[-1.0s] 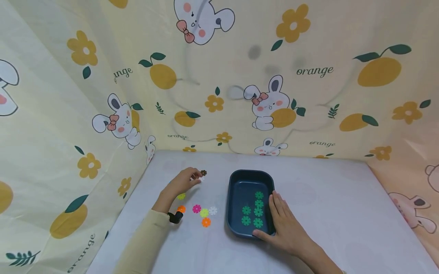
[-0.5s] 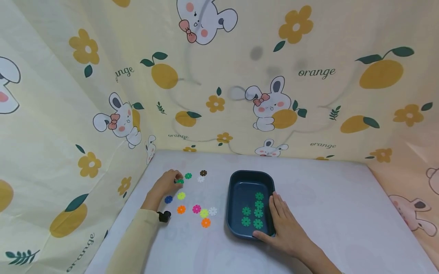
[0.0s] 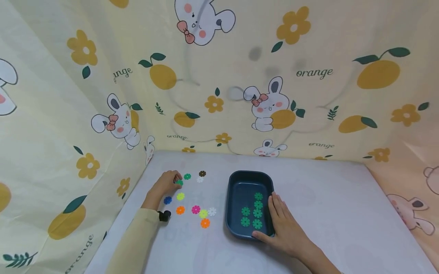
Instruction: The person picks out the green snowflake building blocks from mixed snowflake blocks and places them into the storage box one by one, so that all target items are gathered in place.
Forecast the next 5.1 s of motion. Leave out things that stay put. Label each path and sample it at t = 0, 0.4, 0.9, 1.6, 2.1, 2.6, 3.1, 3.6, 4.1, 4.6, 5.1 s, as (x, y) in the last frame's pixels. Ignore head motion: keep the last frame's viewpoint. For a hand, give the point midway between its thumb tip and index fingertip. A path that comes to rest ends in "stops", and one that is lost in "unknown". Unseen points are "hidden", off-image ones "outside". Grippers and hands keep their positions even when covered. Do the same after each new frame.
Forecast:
green snowflake block: (179, 183) (193, 184) (221, 181) (246, 198) (249, 202) stops
green snowflake block: (187, 177) (187, 177) (187, 177) (187, 177) (187, 177) (187, 177) (187, 177) (187, 177) (187, 176) (200, 174) (224, 174)
left hand: (185, 184) (196, 182) (225, 179) (251, 193) (254, 198) (250, 184) (217, 170) (197, 172) (192, 177) (203, 172) (227, 171)

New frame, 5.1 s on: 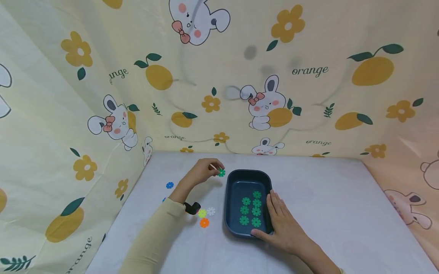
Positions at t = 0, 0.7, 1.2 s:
green snowflake block: (222, 173) (246, 185) (247, 191)
left hand: (225, 171) (250, 182) (252, 187)

